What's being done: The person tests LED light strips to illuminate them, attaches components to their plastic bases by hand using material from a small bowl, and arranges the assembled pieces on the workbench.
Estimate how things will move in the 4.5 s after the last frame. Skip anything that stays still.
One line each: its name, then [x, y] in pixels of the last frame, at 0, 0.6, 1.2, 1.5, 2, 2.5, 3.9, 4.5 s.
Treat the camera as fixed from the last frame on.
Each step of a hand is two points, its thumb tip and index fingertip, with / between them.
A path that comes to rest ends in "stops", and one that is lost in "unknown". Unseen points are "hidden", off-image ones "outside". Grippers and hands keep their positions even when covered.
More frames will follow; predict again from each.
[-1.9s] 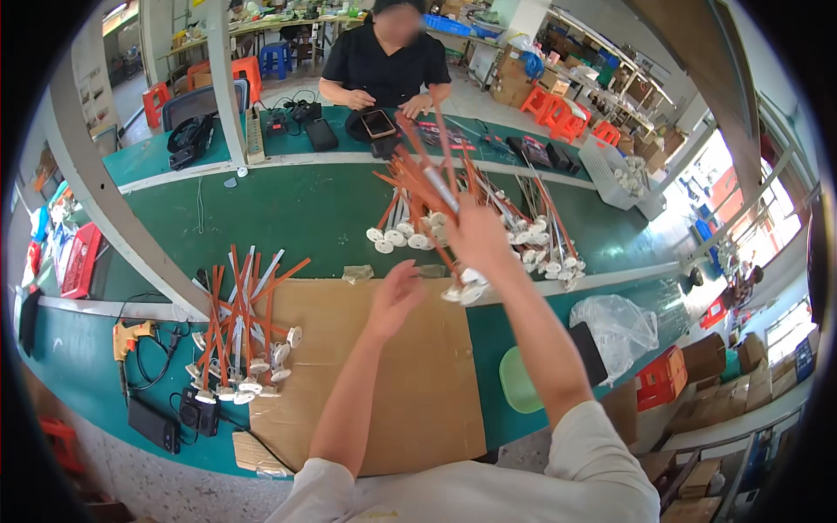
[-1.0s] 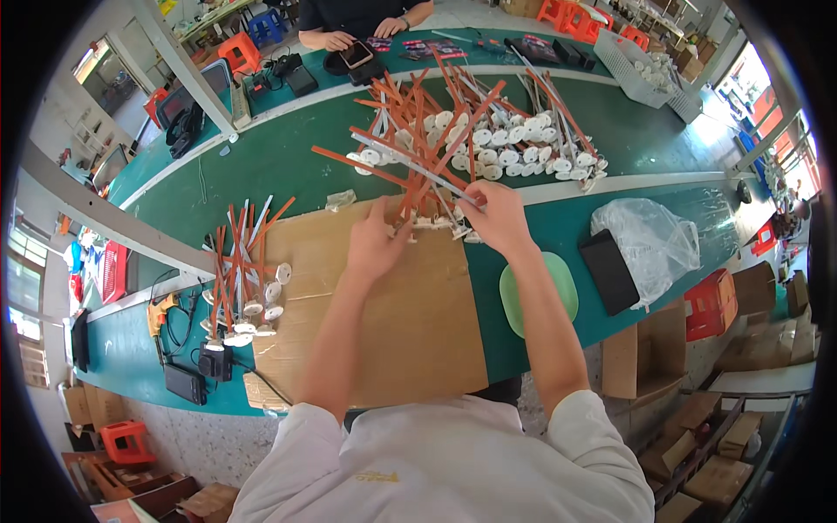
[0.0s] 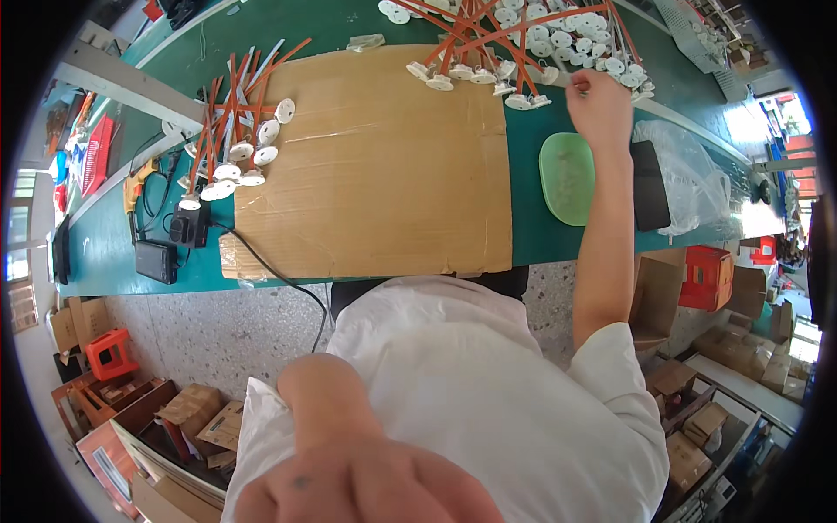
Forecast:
LED strip with white base: [515, 60] [562, 123] [436, 105] [441, 109] [324, 105] [365, 121] [406, 108] [406, 108]
left hand: outside [457, 235]/[456, 172] [436, 202]/[456, 183] [433, 205]/[454, 187] [377, 193]/[371, 174] [399, 206]/[376, 197] [387, 217]/[406, 200] [384, 222]/[403, 205]
right hand: [575, 82]/[578, 80] [508, 195]/[513, 185] [460, 201]/[466, 184] [471, 208]/[471, 193] [512, 131]/[522, 132] [420, 68]/[418, 61] [425, 228]/[421, 203] [431, 219]/[424, 203]

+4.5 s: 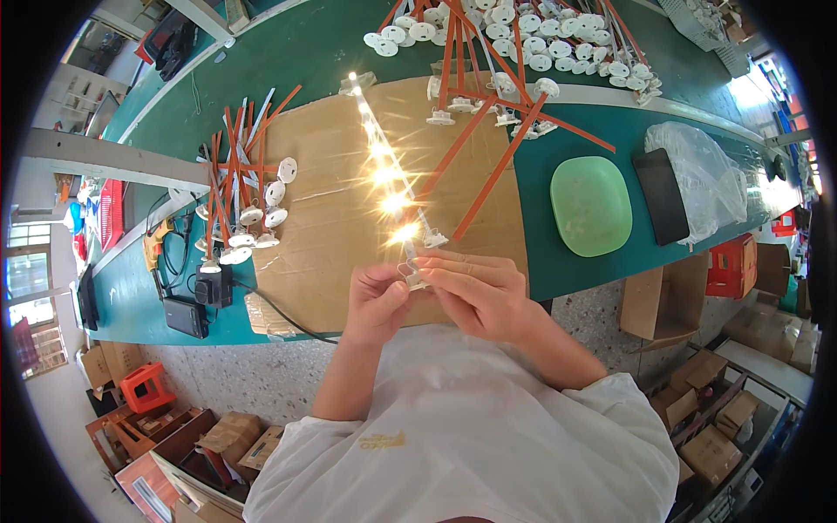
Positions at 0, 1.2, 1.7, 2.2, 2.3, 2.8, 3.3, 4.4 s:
LED strip with white base: [385, 177] [368, 208] [388, 160] stops
LED strip with white base: [501, 167] [501, 167] [501, 167] [501, 167] [501, 167] [598, 88] [594, 182] [384, 95]
left hand: [398, 287]/[414, 268] [384, 249]/[378, 247] [396, 249]/[386, 243] [398, 254]/[387, 247] [396, 252]/[386, 245] [379, 257]/[373, 252] [492, 334]/[494, 287] [417, 277]/[422, 259]
right hand: [443, 281]/[432, 270] outside/[405, 487] unknown

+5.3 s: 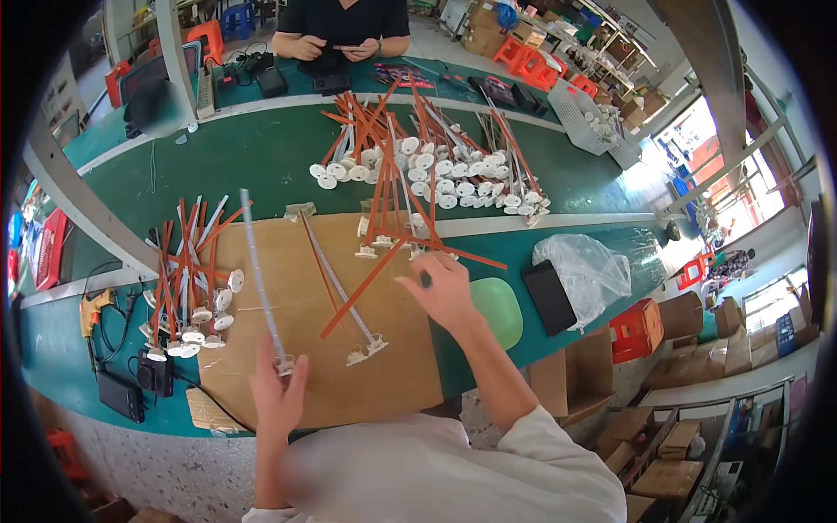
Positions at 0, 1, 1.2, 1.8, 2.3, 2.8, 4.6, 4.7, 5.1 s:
LED strip with white base: [260, 281] [309, 296] [309, 296] [309, 296] [309, 296] [309, 296] hidden hidden hidden
LED strip with white base: [361, 289] [390, 281] [339, 296] [327, 288] [284, 289] [308, 281] hidden hidden hidden
LED strip with white base: hidden hidden hidden hidden hidden [361, 251] [282, 294] [291, 281] [287, 272]
LED strip with white base: hidden hidden hidden hidden hidden hidden [451, 253] [454, 252] [356, 252]
left hand: [304, 359]/[276, 332] [396, 396]/[414, 377] [358, 363]/[374, 349] [319, 357]/[349, 341] [330, 355]/[291, 331] [356, 356]/[355, 338] [325, 350]/[300, 342] [319, 347]/[293, 337] [371, 369]/[384, 353]
right hand: [411, 276]/[418, 269] [392, 339]/[389, 324] [379, 398]/[381, 377] [372, 391]/[366, 382] [371, 251]/[371, 242] [389, 337]/[399, 329] [428, 330]/[437, 318] [430, 342]/[441, 332] [391, 389]/[397, 385]

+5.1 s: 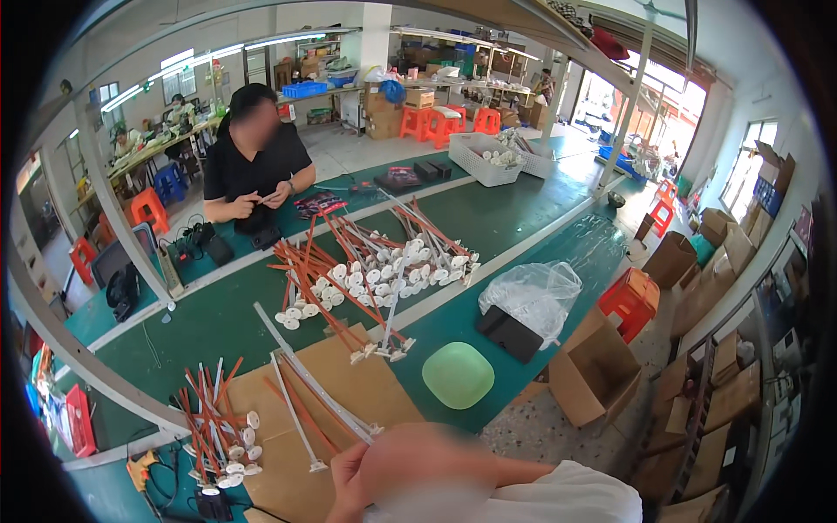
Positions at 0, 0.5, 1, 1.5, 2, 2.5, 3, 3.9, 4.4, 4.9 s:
LED strip with white base: [311, 377] [346, 366] [344, 386] [312, 422] [297, 402] stops
LED strip with white base: [394, 307] [394, 307] [394, 307] [394, 307] [392, 302] [315, 365] [305, 370] [314, 387] hidden hidden
LED strip with white base: hidden hidden hidden hidden [347, 300] [347, 300] [347, 300] [362, 307] [339, 344] [313, 364]
left hand: [375, 452]/[382, 437] [374, 452]/[383, 447] [400, 454]/[394, 440] [359, 474]/[328, 453] [358, 463]/[319, 440] [345, 451]/[329, 422] [336, 452]/[317, 427] [359, 439]/[334, 418] [356, 433]/[356, 412] [357, 441]/[362, 424]
right hand: [389, 459]/[388, 454] [393, 460]/[387, 455] [402, 454]/[394, 446] [368, 452]/[364, 447] [394, 358]/[389, 349] [366, 454]/[353, 444] [366, 453]/[347, 441] [419, 349]/[414, 348] [382, 421]/[387, 407] [373, 437]/[368, 424]

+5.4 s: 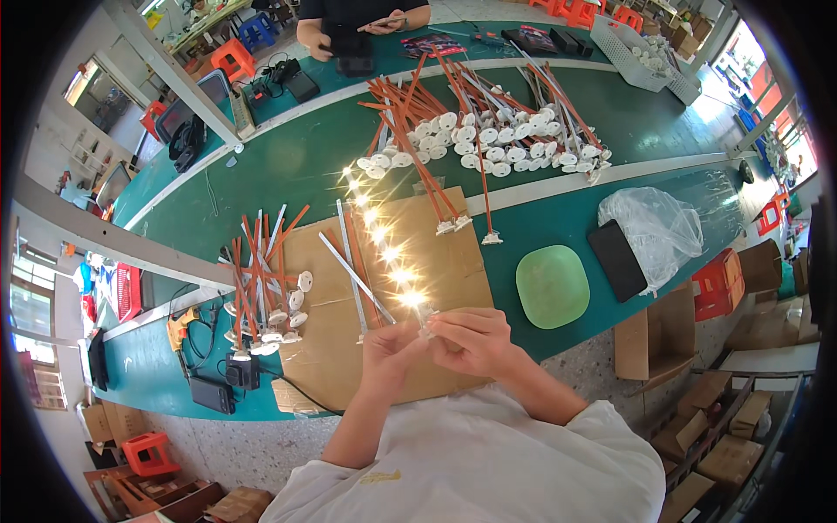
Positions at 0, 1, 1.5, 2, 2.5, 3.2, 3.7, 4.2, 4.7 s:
LED strip with white base: [385, 245] [384, 262] [390, 261] hidden hidden hidden hidden hidden hidden
LED strip with white base: [485, 183] [484, 183] [452, 287] [396, 243] [374, 256] [368, 271] hidden hidden hidden
LED strip with white base: [422, 174] [422, 174] [422, 174] [422, 174] [422, 174] [422, 202] [382, 270] [371, 254] [364, 258]
left hand: [421, 340]/[425, 319] [427, 343]/[426, 325] [423, 341]/[419, 328] [413, 346]/[424, 328] [392, 343]/[402, 324] [401, 329]/[386, 314] [416, 337]/[425, 319] [402, 335]/[411, 322] [395, 330]/[401, 321]
right hand: [439, 335]/[439, 324] [483, 263]/[478, 235] [466, 295]/[470, 281] [442, 341]/[427, 335] [424, 341]/[410, 336] [442, 256]/[439, 255] [442, 330]/[433, 324] [429, 335]/[418, 326] [457, 228]/[458, 228]

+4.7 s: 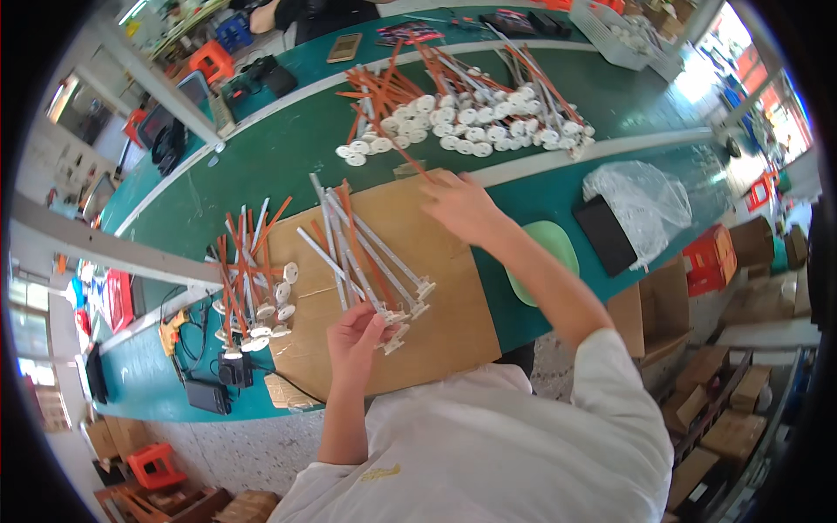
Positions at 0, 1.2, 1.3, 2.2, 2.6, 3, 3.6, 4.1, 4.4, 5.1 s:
LED strip with white base: [408, 157] [394, 249] [397, 240] [366, 246] [357, 253] [346, 299] [336, 312] stops
left hand: [382, 315]/[387, 306] [391, 338]/[400, 321] [389, 337]/[397, 319] [391, 326]/[396, 309] [375, 319]/[385, 299] [385, 369]/[375, 323] [389, 380]/[372, 332] [400, 379]/[377, 331] [401, 381]/[379, 334] [399, 412]/[386, 360]
right hand: [439, 209]/[440, 209] [420, 338]/[413, 324] [426, 337]/[418, 326] [532, 281]/[527, 278] [511, 277]/[508, 272] [451, 327]/[433, 332] [419, 346]/[417, 340] [417, 355]/[417, 344] [417, 354]/[420, 346] [412, 382]/[413, 376]

